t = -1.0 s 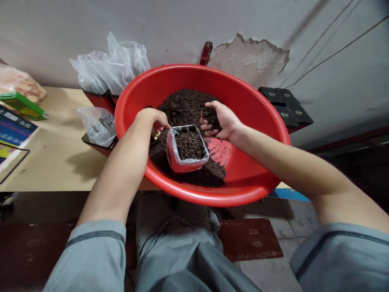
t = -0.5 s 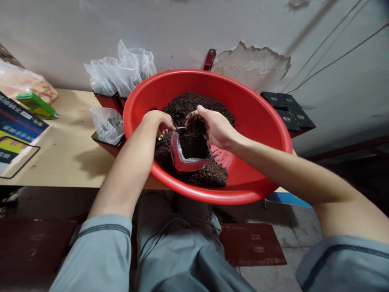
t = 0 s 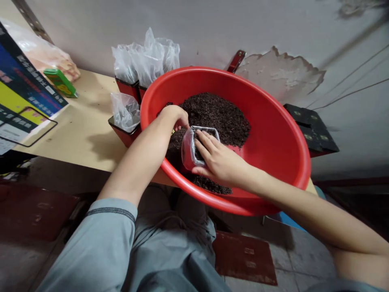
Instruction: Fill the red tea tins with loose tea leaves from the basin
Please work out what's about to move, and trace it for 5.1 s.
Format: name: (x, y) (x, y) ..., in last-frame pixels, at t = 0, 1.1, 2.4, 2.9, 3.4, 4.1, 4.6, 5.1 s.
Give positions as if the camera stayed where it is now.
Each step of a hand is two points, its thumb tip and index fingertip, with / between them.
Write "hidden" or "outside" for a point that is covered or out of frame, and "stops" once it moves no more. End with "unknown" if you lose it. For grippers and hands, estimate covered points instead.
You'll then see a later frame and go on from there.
left hand: (188, 132)/(186, 129) (185, 124)/(191, 120) (191, 123)/(197, 118) unknown
right hand: (189, 172)/(192, 140) (185, 165)/(189, 145) (186, 162)/(185, 150) (201, 170)/(202, 125) (205, 166)/(194, 124) (197, 162)/(194, 119) (184, 171)/(180, 146) (199, 150)/(196, 134)

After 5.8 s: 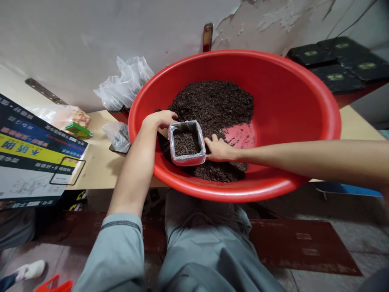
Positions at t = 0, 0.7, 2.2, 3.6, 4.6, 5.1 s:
left hand: (176, 128)/(177, 118) (175, 131)/(178, 121) (184, 121)/(186, 115) (192, 138)/(198, 125) (168, 135)/(171, 128) (168, 137)/(172, 133)
right hand: (202, 156)/(203, 143) (202, 143)/(200, 134) (183, 120)/(181, 119) (207, 104)/(210, 104) (195, 115)/(194, 105) (194, 130)/(195, 128)

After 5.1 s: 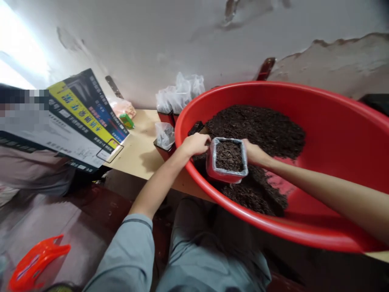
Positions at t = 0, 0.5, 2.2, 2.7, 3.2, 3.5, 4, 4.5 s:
left hand: (209, 146)/(212, 143) (210, 148)/(213, 145) (209, 148)/(213, 146) (210, 145)/(213, 145) (227, 148)/(232, 135) (240, 182)/(242, 153) (229, 175)/(237, 159) (230, 172)/(233, 160)
right hand: (236, 147)/(235, 145) (221, 155)/(220, 150) unknown

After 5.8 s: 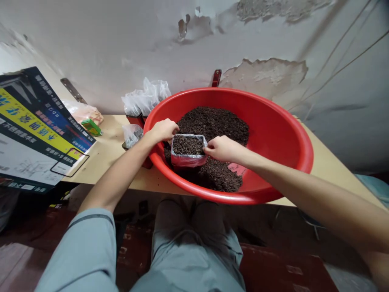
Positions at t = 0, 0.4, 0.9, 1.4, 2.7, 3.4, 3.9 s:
clear plastic liner bag: (188, 147) (188, 146) (185, 144) (187, 146) (189, 137) (190, 137) (186, 139)
left hand: (173, 135)/(178, 133) (181, 163)/(186, 138) (179, 143)/(178, 131) (184, 141)/(177, 143) (175, 124)/(165, 122) (157, 122)/(155, 115) (185, 140)/(183, 139)
right hand: (204, 149)/(209, 157) (187, 163)/(185, 132) (190, 157)/(186, 130) (193, 143)/(194, 131) (206, 127)/(214, 136) (225, 122)/(228, 120) (181, 153)/(179, 136)

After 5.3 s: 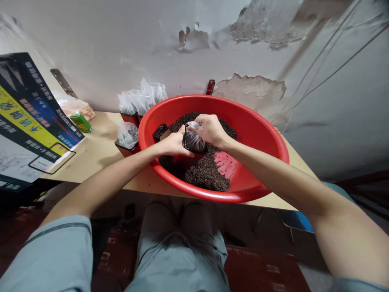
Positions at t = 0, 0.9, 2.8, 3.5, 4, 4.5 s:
red tea tin: (191, 150) (182, 160) (176, 157) (180, 163) (179, 157) (181, 161)
black square tin lid: (162, 133) hidden (167, 135) (191, 137) (185, 118) (190, 141)
clear plastic liner bag: (194, 138) (180, 143) (178, 145) (179, 145) (181, 146) hidden
left hand: (192, 155)/(191, 127) (171, 154)/(188, 134) (168, 124)/(167, 122) (170, 155)/(177, 149) (174, 139)/(172, 121) (174, 160)/(179, 145)
right hand: (188, 128)/(195, 131) (192, 141)/(188, 148) (180, 160)/(184, 159) (187, 166)/(184, 159) (187, 169)/(182, 155) (193, 171)/(183, 160)

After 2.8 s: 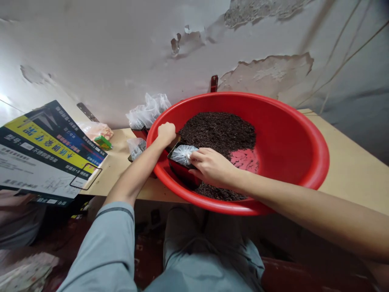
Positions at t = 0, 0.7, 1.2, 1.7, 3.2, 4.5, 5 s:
red tea tin: (184, 167) (187, 173) (187, 167) (189, 170) (197, 132) hidden (359, 114)
black square tin lid: (173, 144) (191, 150) (180, 131) (190, 153) (151, 123) hidden outside
left hand: (174, 132)/(174, 130) (177, 166)/(183, 159) (179, 150)/(174, 132) (182, 170)/(186, 153) (173, 156)/(157, 91) unknown
right hand: (189, 170)/(193, 167) (196, 175)/(193, 167) (196, 179)/(190, 164) (203, 180)/(191, 169) unknown

